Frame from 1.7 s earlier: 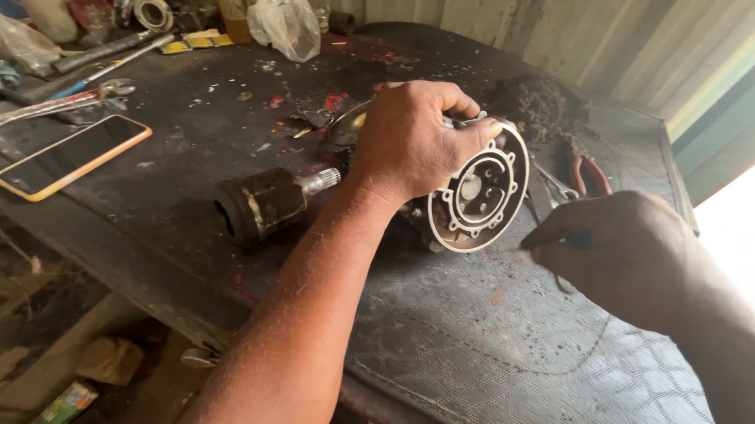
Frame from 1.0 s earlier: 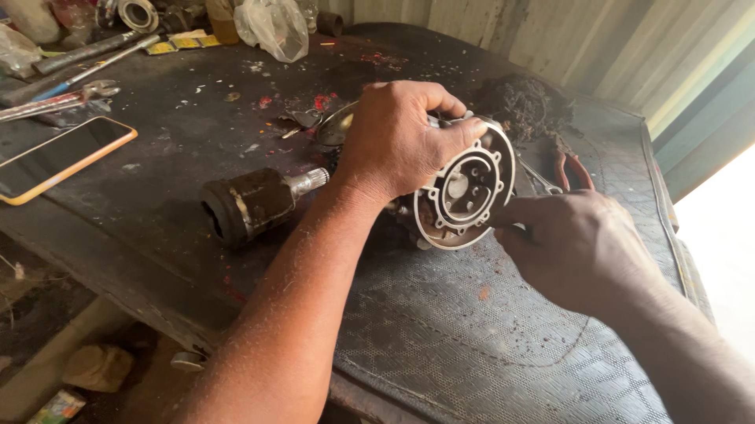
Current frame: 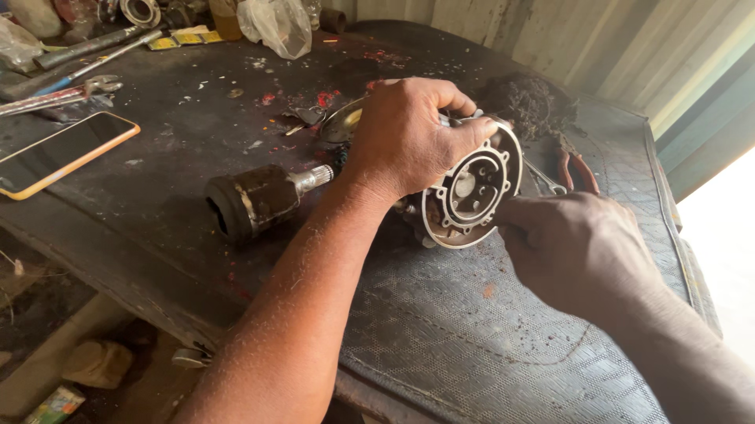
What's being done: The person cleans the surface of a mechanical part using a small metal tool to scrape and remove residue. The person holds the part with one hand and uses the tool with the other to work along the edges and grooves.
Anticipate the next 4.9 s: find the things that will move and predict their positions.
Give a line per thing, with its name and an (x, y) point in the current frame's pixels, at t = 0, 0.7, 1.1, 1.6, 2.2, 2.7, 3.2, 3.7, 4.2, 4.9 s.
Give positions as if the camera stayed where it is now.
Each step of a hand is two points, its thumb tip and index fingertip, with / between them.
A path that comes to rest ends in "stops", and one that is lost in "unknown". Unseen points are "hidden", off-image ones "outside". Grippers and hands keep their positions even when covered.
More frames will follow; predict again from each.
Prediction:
thin metal scraping tool: (514, 230) (522, 218) (519, 221) (515, 230) (516, 229) (512, 225) (517, 227) (514, 223) (522, 226) (500, 224)
left hand: (493, 125)/(471, 114) (493, 126)/(471, 114) (493, 126)/(471, 113) (496, 127)/(472, 115) (503, 130)/(477, 116) (509, 134)/(480, 121) (506, 132)/(480, 120) (512, 138)/(483, 120) (512, 137)/(484, 122) (496, 124)/(470, 117)
right hand: (509, 226)/(503, 217) (512, 223)/(522, 220) (508, 227)/(522, 220) (495, 230)/(489, 221) (508, 229)/(513, 224) (505, 226)/(502, 223) (506, 232)/(513, 225) (512, 227)/(502, 225) (519, 233)/(522, 228) (495, 229)/(492, 222)

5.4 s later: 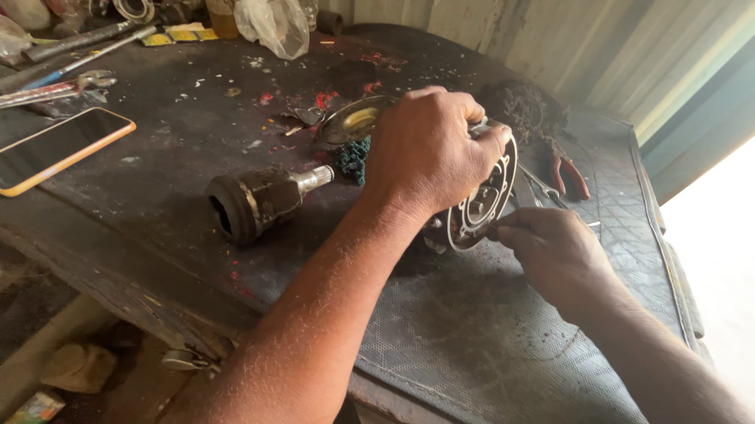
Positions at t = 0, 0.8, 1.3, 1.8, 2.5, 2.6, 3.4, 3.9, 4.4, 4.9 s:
round metal housing: (474, 188) (470, 183) (471, 181) (477, 184) (478, 188) (486, 193) (548, 185) (478, 171) (487, 174) (473, 166)
thin metal scraping tool: (487, 233) (507, 219) (517, 220) (499, 217) (511, 228) (514, 233) (568, 207) (513, 218) (510, 211) (505, 211)
left hand: (503, 127)/(476, 120) (490, 121)/(467, 121) (487, 118)/(468, 112) (501, 124)/(477, 114) (501, 135)/(486, 118) (515, 148)/(499, 119) (556, 187)/(551, 165) (502, 135)/(489, 103) (493, 136)/(490, 111) (472, 118)/(471, 103)
right hand: (502, 234)/(497, 233) (505, 225)/(497, 224) (510, 222)/(500, 218) (510, 232)/(509, 234) (515, 236)/(501, 232) (515, 247)/(503, 235) (555, 221)/(562, 210) (520, 221)/(518, 217) (510, 212)/(513, 216) (504, 211)/(498, 206)

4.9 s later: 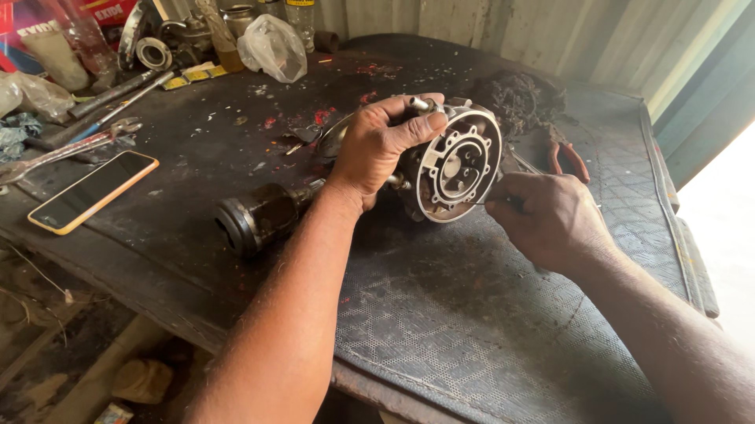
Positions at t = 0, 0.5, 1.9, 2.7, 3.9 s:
thin metal scraping tool: (492, 201) (489, 199) (484, 199) (481, 205) (463, 206)
left hand: (439, 119)/(444, 104) (430, 114)/(437, 104) (439, 116)/(444, 104) (452, 128)/(456, 106) (460, 133)/(464, 108)
right hand: (490, 202)/(486, 198) (489, 204)/(492, 198) (482, 205)/(482, 198) (477, 210)/(479, 203) (483, 215)/(490, 231)

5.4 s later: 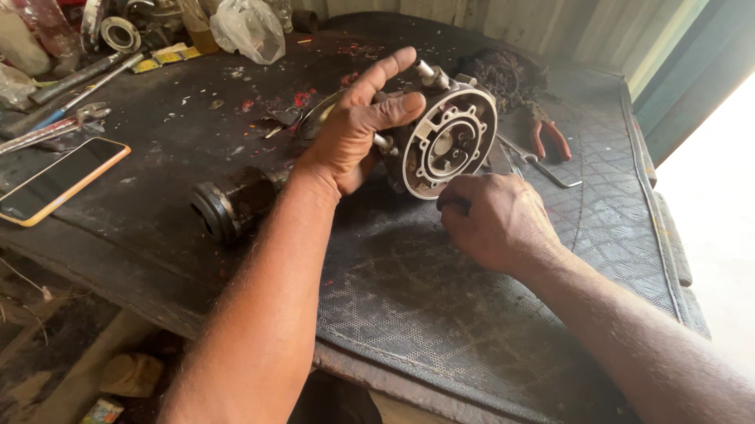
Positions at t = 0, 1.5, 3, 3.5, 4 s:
round metal housing: (442, 141) (441, 137) (428, 132) stops
thin metal scraping tool: (451, 200) (448, 191) (466, 172) (449, 172) (446, 173)
left hand: (414, 103)/(412, 57) (432, 148)/(394, 81) (419, 94)/(402, 52) (420, 106)/(415, 51) (417, 106)/(416, 53)
right hand: (451, 213)/(447, 202) (436, 201)/(440, 191) (461, 184)/(467, 164) (464, 172)/(473, 156) (457, 179)/(456, 172)

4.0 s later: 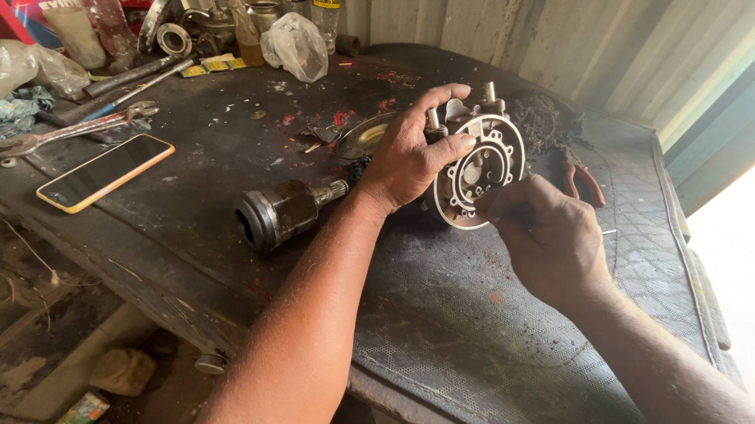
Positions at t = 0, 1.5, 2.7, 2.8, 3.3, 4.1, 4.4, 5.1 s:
thin metal scraping tool: (486, 208) (479, 210) (511, 213) (515, 204) (502, 209) (472, 220) (493, 214) (507, 205)
left hand: (467, 141)/(469, 91) (466, 141)/(468, 95) (461, 136)/(461, 92) (460, 137)/(461, 95) (462, 136)/(461, 93) (454, 128)/(450, 92) (444, 124)/(440, 96) (446, 129)/(445, 96)
right hand: (497, 216)/(497, 209) (488, 206)/(487, 192) (531, 206)/(514, 213) (528, 200)/(518, 210) (509, 206)/(503, 217) (477, 222)/(472, 218) (498, 211)/(493, 208) (514, 207)/(500, 207)

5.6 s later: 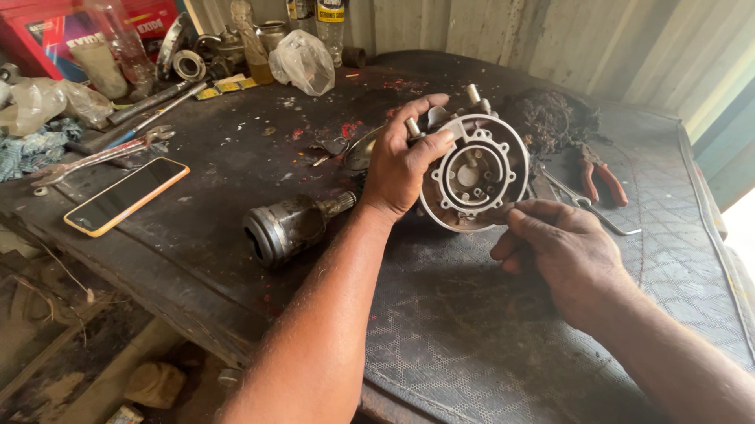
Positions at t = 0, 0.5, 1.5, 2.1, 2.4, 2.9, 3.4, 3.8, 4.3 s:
thin metal scraping tool: (507, 208) (488, 216) (486, 208) (470, 206) (470, 211) (494, 218) (509, 212) (503, 211) (499, 214)
left hand: (446, 133)/(445, 101) (430, 132)/(425, 107) (437, 126)/(424, 118) (433, 129)/(423, 118) (441, 129)/(429, 109) (477, 145)/(468, 95) (468, 132)/(456, 96) (466, 132)/(452, 98) (475, 138)/(464, 94)
right hand: (515, 214)/(497, 218) (497, 217)/(484, 217) (498, 226)/(495, 218) (498, 228)/(480, 213) (490, 228)/(479, 219) (505, 215)/(505, 226) (519, 214)/(513, 214) (510, 210)/(505, 210) (507, 218)/(498, 216)

